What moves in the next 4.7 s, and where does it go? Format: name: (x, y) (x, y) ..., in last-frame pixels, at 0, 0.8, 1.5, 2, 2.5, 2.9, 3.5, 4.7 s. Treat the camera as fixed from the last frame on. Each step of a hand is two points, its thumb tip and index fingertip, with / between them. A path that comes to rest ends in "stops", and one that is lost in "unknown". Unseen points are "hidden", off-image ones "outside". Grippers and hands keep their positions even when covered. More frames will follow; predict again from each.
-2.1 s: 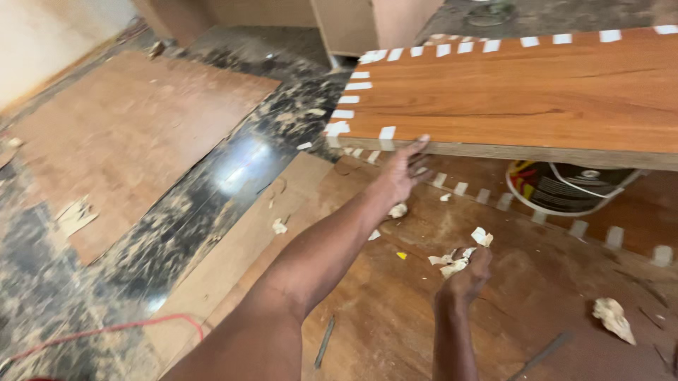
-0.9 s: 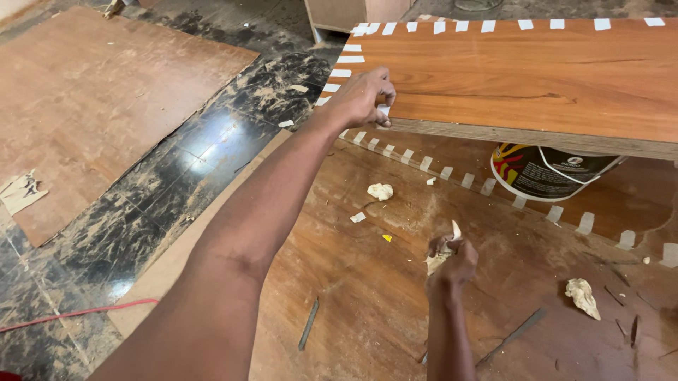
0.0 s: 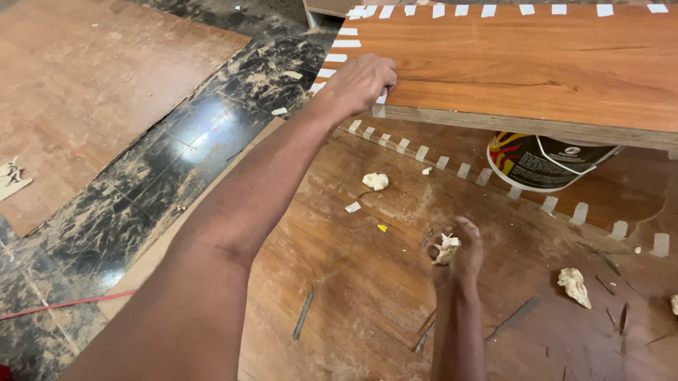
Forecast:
crumpled wad of masking tape: (446, 248) (442, 237) (435, 230) (393, 152) (400, 155) (401, 169) (422, 148) (364, 218)
strip of masking tape: (379, 104) (383, 106) (394, 102) (377, 125) (390, 129) hidden hidden hidden
left hand: (382, 83)/(380, 92) (384, 87)/(383, 91) (384, 101)/(384, 87) (383, 151)/(380, 145) (322, 110)/(329, 78) (330, 122)/(343, 78) (338, 129)/(342, 78) (339, 115)/(342, 86)
right hand: (462, 222)/(460, 220) (436, 235)/(455, 206) (445, 211)/(447, 198) (391, 113)/(392, 127) (398, 127)/(390, 129) (399, 147)/(394, 142) (429, 130)/(419, 129) (358, 200)/(357, 208)

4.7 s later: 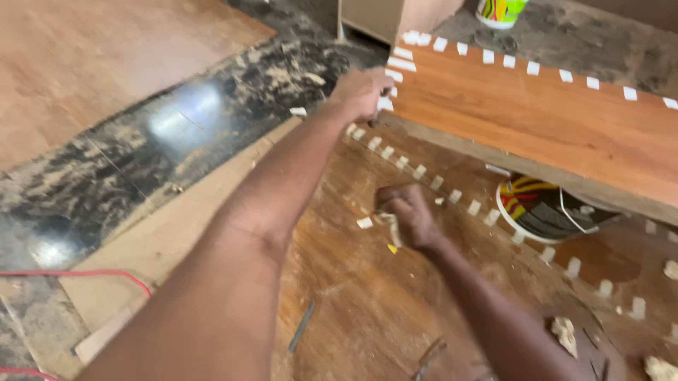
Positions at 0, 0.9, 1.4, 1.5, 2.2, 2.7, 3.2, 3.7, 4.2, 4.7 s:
crumpled wad of masking tape: (391, 225) (543, 149) (546, 150) (546, 150) (553, 154) (552, 157) (546, 154) (544, 158) stops
strip of masking tape: (385, 104) (389, 106) (394, 110) (389, 112) (384, 135) hidden hidden hidden hidden hidden
strip of masking tape: (408, 99) (408, 99) (408, 99) (408, 99) (408, 99) (408, 99) (408, 99) (408, 99) (402, 113) (370, 108)
left hand: (375, 125)/(385, 99) (370, 108)/(380, 98) (374, 103)/(369, 105) (375, 105)/(367, 110) (370, 132)/(364, 136) (377, 173)/(364, 155) (337, 122)/(331, 126) (386, 101)/(394, 94) (390, 103)/(384, 104) (367, 99)/(358, 98)
right hand: (388, 208)/(384, 216) (552, 126)/(554, 151) (558, 130)/(557, 153) (558, 131)/(560, 154) (565, 133)/(564, 158) (560, 135)/(556, 161) (559, 137)/(562, 155) (558, 138)/(560, 157) (555, 139)/(558, 159) (554, 141)/(557, 162)

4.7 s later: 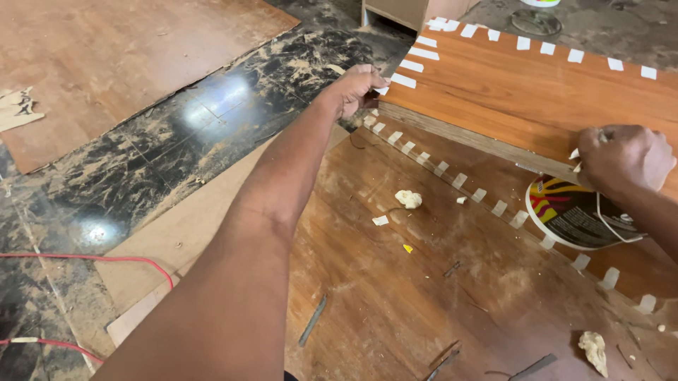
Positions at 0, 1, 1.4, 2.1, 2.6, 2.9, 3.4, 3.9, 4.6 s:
orange laminated wooden board: (577, 108) (577, 108) (577, 108) (577, 108) (577, 108) (577, 108) (577, 108) (577, 108) outside
crumpled wad of masking tape: (576, 157) (579, 157) (583, 159) (575, 157) (573, 160) (568, 149) (546, 106) (526, 57) outside
strip of masking tape: (381, 90) (361, 125) (322, 97) (342, 93) (364, 95) (412, 76) hidden hidden hidden
strip of masking tape: (403, 80) (403, 80) (403, 80) (403, 80) (401, 82) (449, 67) hidden hidden hidden
left hand: (387, 82)/(376, 81) (377, 129)/(386, 115) (353, 89)/(371, 92) (376, 91)/(377, 91) (377, 80)/(372, 78) (429, 72)/(428, 67) (546, 103)/(522, 81) (552, 35)/(503, 58) outside
right hand: (590, 134)/(592, 157) (579, 167)/(583, 153) (579, 171)/(582, 151) (573, 164)/(582, 154) (579, 140)/(579, 158) (583, 136)/(582, 151) (536, 84)/(527, 88) (578, 23)/(541, 28) outside

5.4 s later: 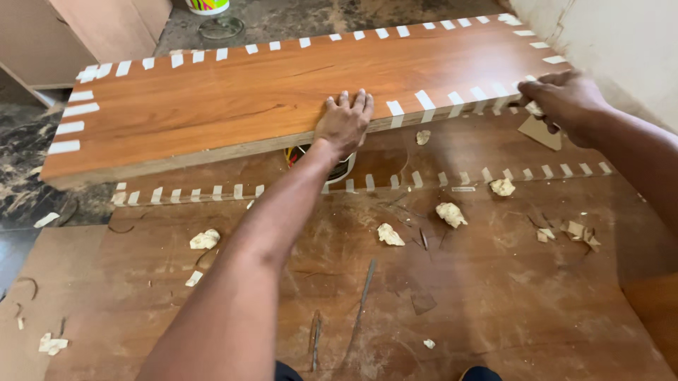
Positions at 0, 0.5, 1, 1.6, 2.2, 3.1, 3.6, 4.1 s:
orange laminated wooden board: (323, 87) (337, 95) (339, 85) (335, 83) (333, 83) (328, 85) stops
crumpled wad of masking tape: (533, 107) hidden hidden hidden (394, 105) hidden hidden (436, 106)
strip of masking tape: (395, 111) (395, 111) (369, 121) (367, 124) (368, 126) (358, 148) hidden hidden
left hand: (359, 121)/(366, 94) (335, 125)/(344, 96) (333, 138)/(345, 98) (329, 116)/(344, 97) (331, 116)/(343, 97) (345, 137)/(344, 96) (336, 131)/(343, 97) (345, 131)/(345, 96)
right hand: (521, 87)/(527, 102) (382, 148)/(373, 111) (378, 140)/(388, 117) (386, 108)/(385, 110) (388, 113)/(396, 117) (372, 170)/(382, 167) (377, 189)/(382, 191) (424, 96)/(421, 94)

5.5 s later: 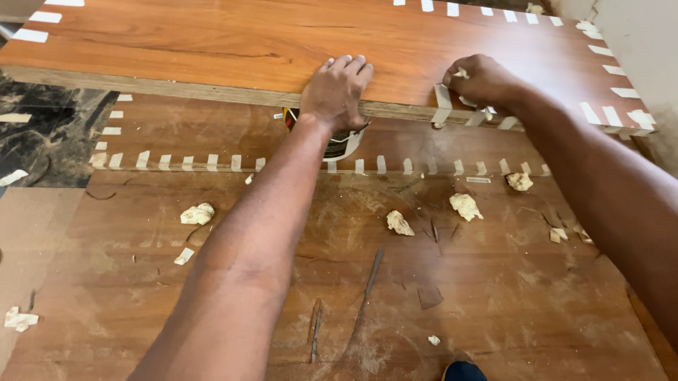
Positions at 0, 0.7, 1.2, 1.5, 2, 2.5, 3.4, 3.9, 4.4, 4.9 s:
orange laminated wooden board: (339, 51) (338, 55) (340, 52) (343, 53) (343, 51) (350, 45) (367, 64) (369, 53) stops
crumpled wad of masking tape: (468, 97) (475, 110) (464, 172) (431, 176) (507, 154) (503, 90) (521, 103) (499, 136) (480, 164) (494, 202)
strip of masking tape: (442, 102) (440, 114) (436, 125) (418, 134) hidden hidden hidden hidden hidden hidden
strip of masking tape: (476, 119) (476, 119) (476, 119) (476, 119) (476, 119) (487, 101) (489, 109) (470, 144) hidden hidden
left hand: (362, 113)/(365, 67) (359, 104)/(365, 68) (363, 114)/(367, 69) (364, 115)/(366, 69) (362, 105)/(367, 67) (362, 113)/(365, 64) (357, 114)/(367, 47) (352, 118)/(365, 62) stops
right hand: (445, 85)/(445, 91) (457, 85)/(444, 102) (442, 137)/(442, 146) (409, 148)/(412, 140) (485, 150)/(489, 157) (478, 123)/(491, 91) (479, 107)/(473, 105) (453, 194)/(447, 171) (469, 137)/(458, 140) (482, 185)/(466, 186)

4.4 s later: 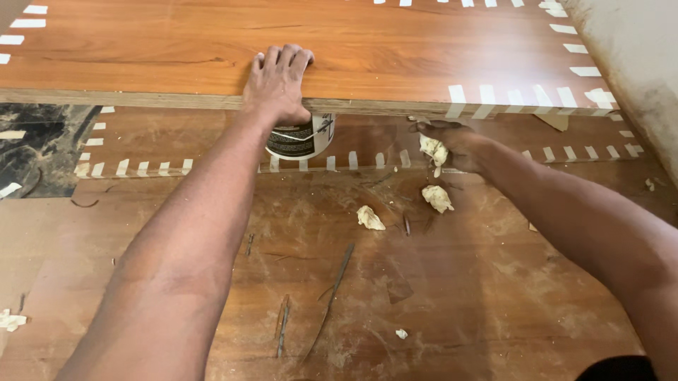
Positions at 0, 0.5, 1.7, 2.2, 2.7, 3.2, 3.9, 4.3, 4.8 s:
crumpled wad of masking tape: (433, 151) (446, 189) (466, 85) (475, 77) (494, 102) (483, 158) (457, 161) (454, 171) (502, 92)
strip of masking tape: (457, 98) (457, 98) (453, 95) (453, 98) (451, 105) (453, 127) (448, 128) hidden hidden
right hand: (419, 125)/(412, 129) (432, 172)/(419, 173) (459, 112)/(463, 88) (462, 87)/(464, 81) (459, 99)/(457, 107) (450, 154)/(449, 158) (444, 137)/(443, 146) (456, 178)/(443, 177) (478, 124)/(488, 82)

